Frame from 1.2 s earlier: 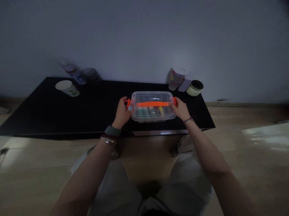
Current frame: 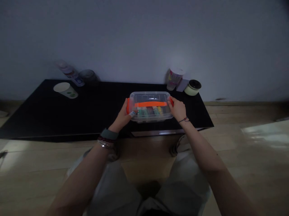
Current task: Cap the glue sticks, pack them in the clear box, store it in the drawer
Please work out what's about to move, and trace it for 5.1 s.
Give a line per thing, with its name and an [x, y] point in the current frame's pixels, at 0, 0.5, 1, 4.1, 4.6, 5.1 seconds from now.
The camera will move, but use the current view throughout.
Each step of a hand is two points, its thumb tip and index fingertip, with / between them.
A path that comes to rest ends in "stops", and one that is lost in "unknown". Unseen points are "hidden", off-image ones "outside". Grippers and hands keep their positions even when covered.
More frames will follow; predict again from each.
clear plastic box with orange latches: [150, 110] [151, 110] [151, 110] [149, 114] [152, 112] [155, 118]
clear lid with orange handle: [150, 104] [151, 104] [151, 104] [149, 104] [152, 103] [156, 110]
white drawer: [164, 133] [164, 133] [164, 133] hidden hidden [167, 162]
right hand: [169, 102]/[169, 98] [168, 102]/[170, 98] [168, 102]/[170, 97] [152, 105]/[149, 95] [145, 105]/[146, 101] [156, 117]/[158, 111]

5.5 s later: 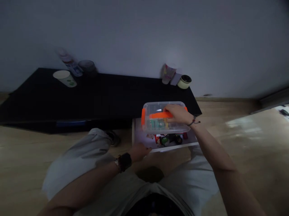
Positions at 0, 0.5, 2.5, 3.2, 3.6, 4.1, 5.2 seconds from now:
clear plastic box with orange latches: [165, 121] [165, 136] [151, 137] [150, 122] stops
clear lid with orange handle: [165, 115] [165, 131] [151, 136] [149, 120] stops
white drawer: [165, 142] [166, 144] [167, 142] [168, 127] [165, 122] [164, 121] [160, 118]
right hand: [166, 120]/[165, 114] [165, 136]/[164, 130] [155, 153]/[153, 139] [155, 131]/[157, 118] [159, 120]/[156, 115] [159, 116]/[158, 114] [163, 79]/[165, 68]

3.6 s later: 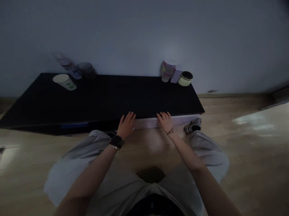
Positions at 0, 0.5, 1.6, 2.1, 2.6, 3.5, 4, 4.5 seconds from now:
white drawer: [165, 122] [164, 120] [160, 118] [160, 118] [160, 118] [160, 118] [161, 121] [163, 125]
left hand: [133, 125]/[136, 115] [132, 125]/[136, 115] [108, 73]/[105, 63] [119, 81]/[115, 72] [123, 82]/[119, 71] [136, 105]/[136, 107] [133, 114]/[136, 113] [127, 115]/[130, 114]
right hand: [159, 120]/[157, 115] [160, 116]/[158, 114] [160, 77]/[162, 65] [159, 85]/[161, 73] [159, 84]/[160, 73] unknown

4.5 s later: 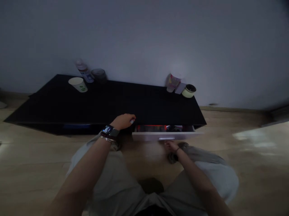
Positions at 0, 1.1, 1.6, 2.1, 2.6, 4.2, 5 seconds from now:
clear plastic box with orange latches: [151, 128] [152, 145] [156, 147] [154, 127] [148, 110] stops
clear lid with orange handle: [151, 127] [153, 143] [156, 141] [153, 122] [147, 104] [149, 102] [149, 102]
white drawer: [166, 134] [170, 152] [170, 152] [170, 152] [170, 152] hidden [165, 129]
left hand: [133, 121]/[135, 120] [131, 124]/[134, 123] [141, 148]/[156, 134] unknown
right hand: [160, 144]/[162, 146] [157, 145]/[155, 140] [160, 145]/[160, 139] [159, 127]/[160, 121] [153, 110]/[153, 105] unknown

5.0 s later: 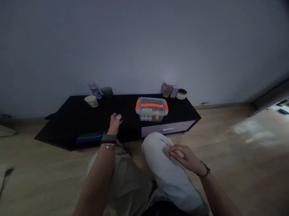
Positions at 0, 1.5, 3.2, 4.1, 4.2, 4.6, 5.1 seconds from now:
left hand: [120, 115]/[117, 112] [133, 128]/[130, 126] [128, 128]/[124, 123] [135, 107]/[133, 108] [135, 107]/[133, 109] stops

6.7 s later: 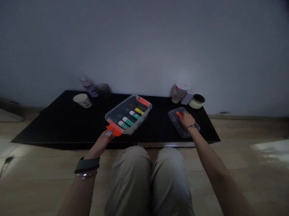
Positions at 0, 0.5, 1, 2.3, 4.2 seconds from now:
green glue stick with white cap: [135, 115] [132, 113] [130, 112] [156, 148] hidden
glue stick with yellow cap: [140, 112] [140, 112] [140, 112] [140, 112] [135, 100]
left hand: [115, 127]/[118, 127] [111, 128]/[117, 127] [110, 129]/[115, 126] [150, 149]/[152, 148] [151, 123]/[152, 117]

